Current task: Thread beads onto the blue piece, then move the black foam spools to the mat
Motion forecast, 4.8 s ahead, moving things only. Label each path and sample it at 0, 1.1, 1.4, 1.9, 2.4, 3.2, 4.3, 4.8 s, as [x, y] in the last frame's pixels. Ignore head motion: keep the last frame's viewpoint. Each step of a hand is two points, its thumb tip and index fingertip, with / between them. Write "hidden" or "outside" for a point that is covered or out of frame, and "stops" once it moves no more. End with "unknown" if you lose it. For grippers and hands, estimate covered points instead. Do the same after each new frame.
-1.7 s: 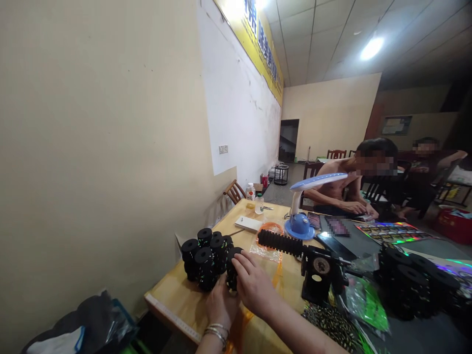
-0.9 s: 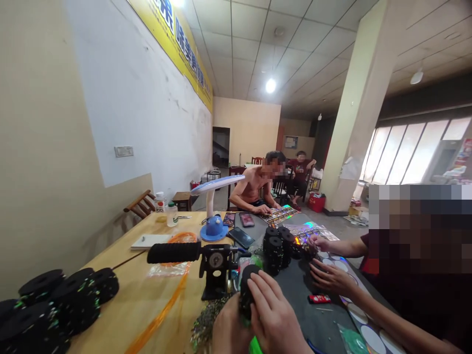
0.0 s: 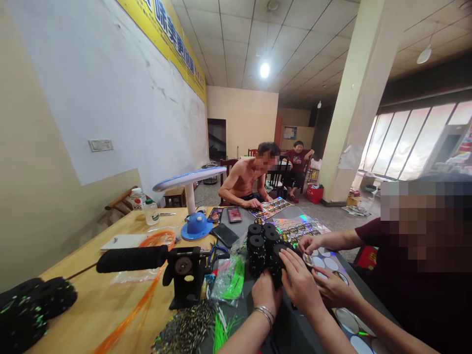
stack of black foam spools: [16, 326] [16, 326] [16, 326] [16, 326] [16, 326] outside outside [174, 321]
left hand: [277, 284]/[272, 274] [272, 294]/[268, 272] [269, 313]/[268, 286] outside outside outside outside unknown
right hand: [285, 269]/[277, 253] [285, 272]/[277, 253] [284, 271]/[277, 252] [210, 307]/[199, 284] outside outside outside outside/[158, 324]

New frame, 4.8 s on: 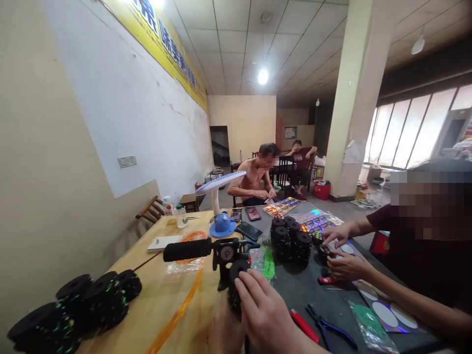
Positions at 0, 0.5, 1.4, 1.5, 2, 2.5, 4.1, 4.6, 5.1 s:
stack of black foam spools: [237, 285] [288, 261] [287, 256] stops
right hand: [246, 302]/[234, 282] [299, 267]/[287, 252] [298, 264]/[288, 249] [299, 266]/[289, 250] [329, 321]/[324, 302] [317, 347]/[314, 326] [344, 316]/[339, 317] [287, 296]/[283, 299] [276, 291]/[272, 292]

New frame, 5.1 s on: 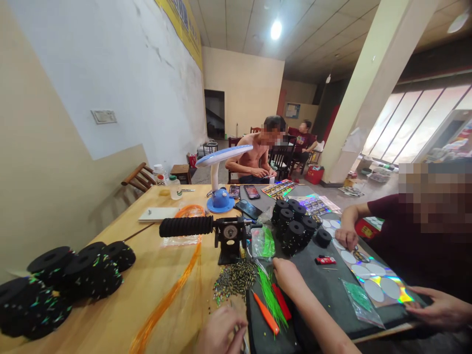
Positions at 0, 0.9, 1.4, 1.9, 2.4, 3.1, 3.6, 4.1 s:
left hand: [242, 326]/[247, 332] [270, 259]/[273, 259] [270, 261]/[271, 265] [265, 265]/[268, 265] [204, 271]/[209, 270] [195, 275]/[203, 272] [180, 291]/[191, 281] [188, 299]/[196, 293]
right hand: [278, 269]/[273, 269] [283, 264]/[281, 266] [282, 268]/[282, 269] [273, 266]/[274, 269] [214, 270]/[210, 274] [210, 269]/[207, 273] [210, 275]/[204, 276] [218, 300]/[216, 306]

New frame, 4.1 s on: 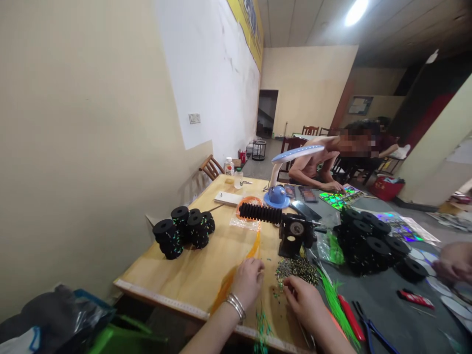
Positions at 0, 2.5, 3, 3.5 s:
left hand: [259, 275]/[264, 272] [267, 266]/[268, 262] [174, 259]/[159, 254] [177, 248]/[167, 238]

